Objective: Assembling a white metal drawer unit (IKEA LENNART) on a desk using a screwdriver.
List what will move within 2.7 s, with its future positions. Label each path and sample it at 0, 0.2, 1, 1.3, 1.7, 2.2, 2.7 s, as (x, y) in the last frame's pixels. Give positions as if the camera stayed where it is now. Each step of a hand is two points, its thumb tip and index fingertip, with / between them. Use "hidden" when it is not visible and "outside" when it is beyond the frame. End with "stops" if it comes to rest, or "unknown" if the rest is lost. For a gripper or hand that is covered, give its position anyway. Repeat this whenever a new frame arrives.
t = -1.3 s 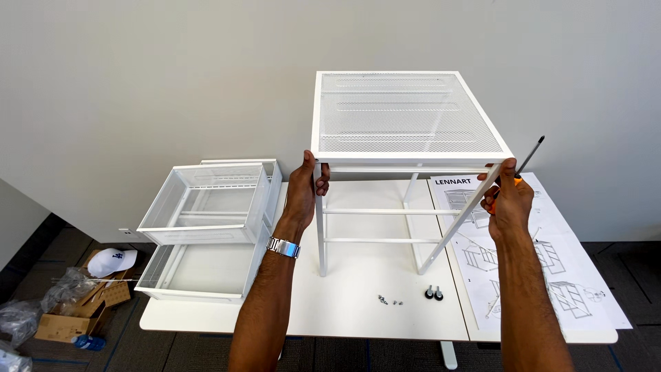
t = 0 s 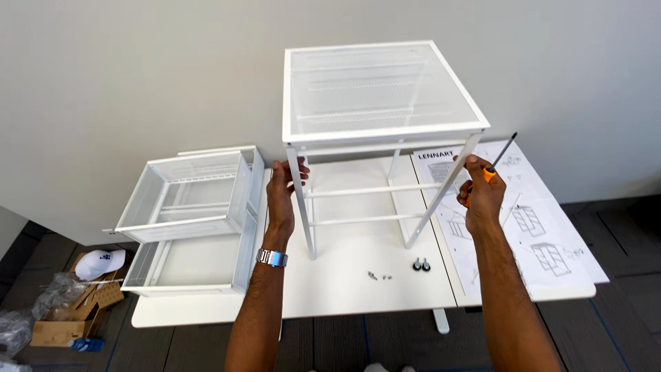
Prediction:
orange-handled screwdriver: (491, 172) (485, 183) (414, 280) (414, 284) (416, 280) (391, 273) (382, 272)
small metal screw: hidden hidden hidden hidden (368, 275) (358, 265) (353, 264)
left hand: (273, 162)/(302, 160) (275, 173)/(295, 167) (355, 275)/(357, 270) (367, 279)/(368, 270) (367, 275)/(367, 272) (359, 266)/(358, 261) (351, 265)/(355, 261)
right hand: (473, 155)/(465, 162) (467, 171)/(461, 174) (411, 290)/(411, 276) (414, 294)/(415, 284) (416, 289)/(418, 280) (392, 278)/(390, 268) (383, 277)/(380, 267)

